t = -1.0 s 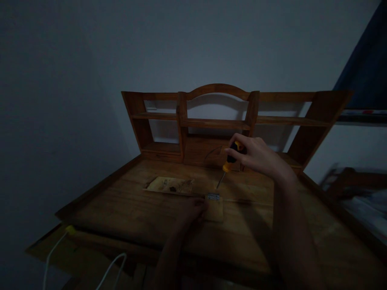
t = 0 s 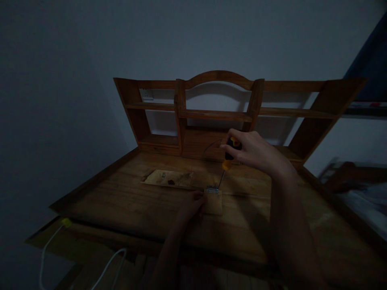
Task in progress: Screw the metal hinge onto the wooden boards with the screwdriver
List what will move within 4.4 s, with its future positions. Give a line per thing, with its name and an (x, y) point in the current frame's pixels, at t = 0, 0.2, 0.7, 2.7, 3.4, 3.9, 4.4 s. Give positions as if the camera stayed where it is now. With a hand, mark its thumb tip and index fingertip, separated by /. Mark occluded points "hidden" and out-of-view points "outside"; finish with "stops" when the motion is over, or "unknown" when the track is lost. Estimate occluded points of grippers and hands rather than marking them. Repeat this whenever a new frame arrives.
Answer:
right hand: (224, 147)/(228, 146) (223, 148)/(226, 146) (220, 149)/(224, 148) (217, 151)/(217, 149) (216, 149)/(221, 147) (218, 150)/(221, 147) (220, 149)/(224, 148)

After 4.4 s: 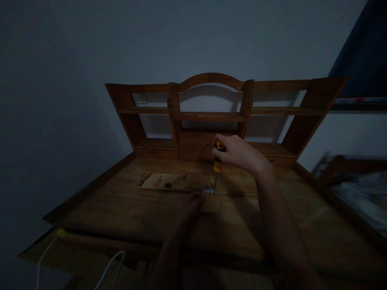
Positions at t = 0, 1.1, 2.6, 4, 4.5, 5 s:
right hand: (213, 150)/(218, 148) (212, 151)/(215, 150) (211, 152)/(210, 149) (207, 154)/(208, 150) (210, 153)/(208, 146) (208, 153)/(205, 145)

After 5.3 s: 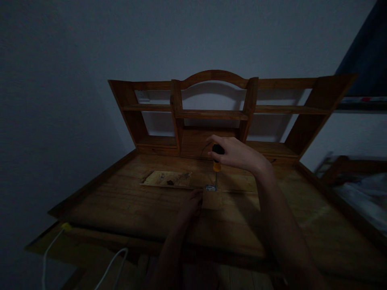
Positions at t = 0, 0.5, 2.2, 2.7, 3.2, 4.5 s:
right hand: (212, 153)/(207, 145) (213, 153)/(207, 141) (210, 153)/(213, 148) stops

